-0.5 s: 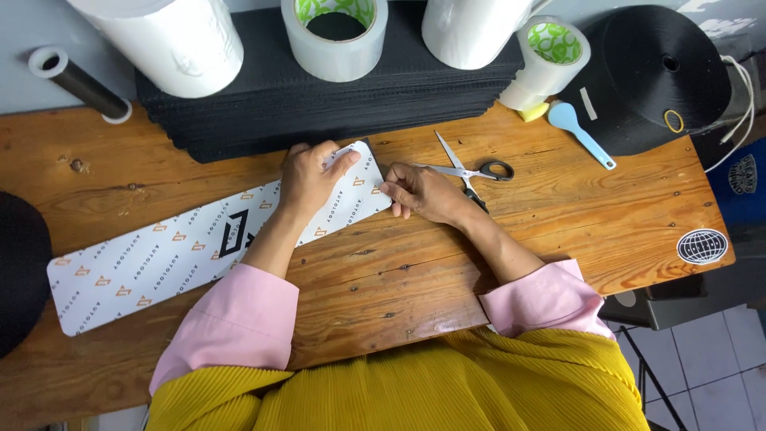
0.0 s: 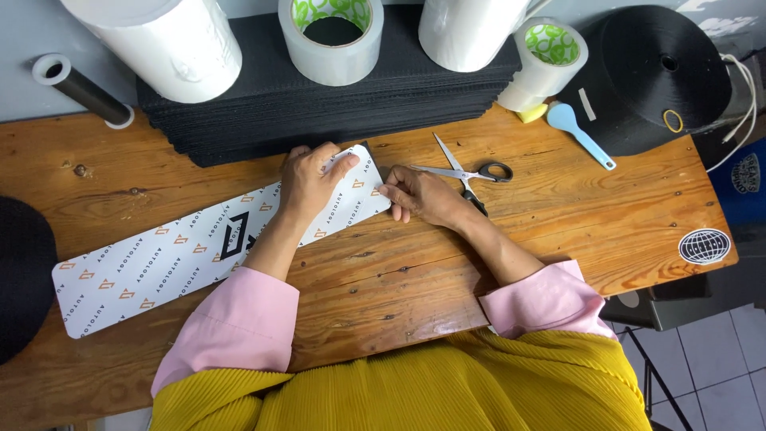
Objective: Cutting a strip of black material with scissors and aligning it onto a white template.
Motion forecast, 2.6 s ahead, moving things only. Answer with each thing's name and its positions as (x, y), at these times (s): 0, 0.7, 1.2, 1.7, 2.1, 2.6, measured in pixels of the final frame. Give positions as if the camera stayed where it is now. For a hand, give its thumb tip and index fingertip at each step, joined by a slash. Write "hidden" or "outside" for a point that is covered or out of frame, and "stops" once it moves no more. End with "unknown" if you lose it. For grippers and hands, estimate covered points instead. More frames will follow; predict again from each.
right hand: (384, 191)/(386, 196) (380, 190)/(380, 192) (379, 186)/(377, 188) (370, 181)/(365, 172) (376, 177)/(372, 173) (378, 172)/(377, 175)

